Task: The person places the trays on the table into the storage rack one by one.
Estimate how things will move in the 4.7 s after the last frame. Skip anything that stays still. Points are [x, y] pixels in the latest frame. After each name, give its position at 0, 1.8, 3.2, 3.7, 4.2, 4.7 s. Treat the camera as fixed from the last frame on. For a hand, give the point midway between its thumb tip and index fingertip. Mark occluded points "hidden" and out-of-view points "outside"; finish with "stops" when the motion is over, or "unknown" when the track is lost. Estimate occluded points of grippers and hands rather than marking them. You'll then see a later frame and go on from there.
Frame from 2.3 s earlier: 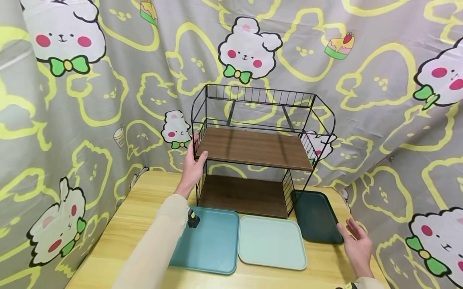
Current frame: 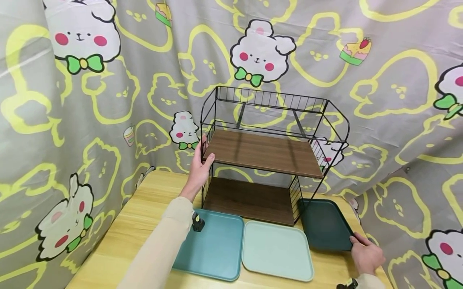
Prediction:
dark green tray: [326, 225] hidden [346, 215] [320, 201] [303, 183] [292, 167]

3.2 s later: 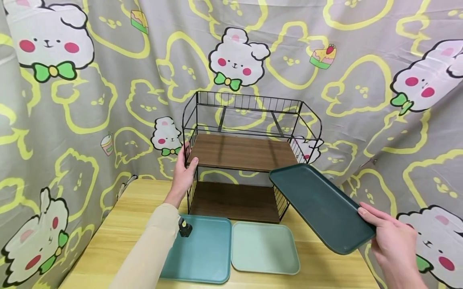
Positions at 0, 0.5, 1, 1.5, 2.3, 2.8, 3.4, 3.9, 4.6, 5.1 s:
dark green tray: [321, 206] [299, 195] [283, 179] [273, 165] [269, 159] [271, 155] stops
right hand: [360, 203] [337, 193] [322, 183] [306, 175] [300, 170] [301, 165] [304, 178] [293, 214] [282, 230] [281, 231]

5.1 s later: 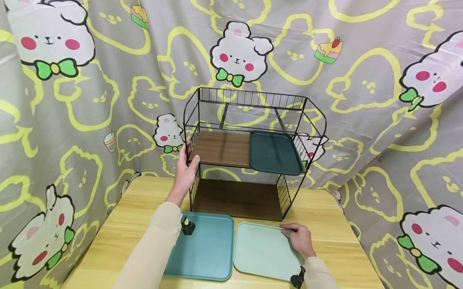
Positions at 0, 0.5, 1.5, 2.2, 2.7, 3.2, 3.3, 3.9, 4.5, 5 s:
pale mint tray: [268, 250] [269, 246] [264, 235] [252, 212] [246, 209] [237, 196] [235, 195] [233, 185] [226, 162] [224, 156]
right hand: [283, 230] [293, 230] [293, 223] [287, 210] [283, 205] [276, 198] [275, 197] [271, 193] [257, 174] [250, 167]

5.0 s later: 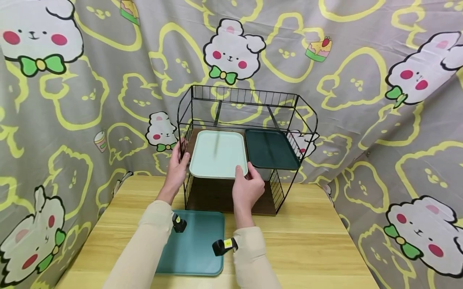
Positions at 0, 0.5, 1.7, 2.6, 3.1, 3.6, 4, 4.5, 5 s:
large teal tray: [188, 242] [188, 242] [188, 242] [189, 243] [197, 241] [207, 241] [221, 233] [228, 219] [228, 218]
right hand: [244, 164] [236, 170] [240, 183] [222, 226] [235, 225] [249, 225] [263, 219] [266, 209] [266, 209]

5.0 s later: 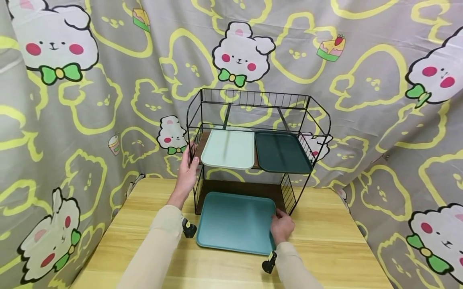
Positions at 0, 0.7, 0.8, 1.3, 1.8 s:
large teal tray: [237, 222] [237, 222] [238, 221] [241, 209] [241, 206]
right hand: [277, 214] [278, 226] [278, 224] [278, 217] [280, 219]

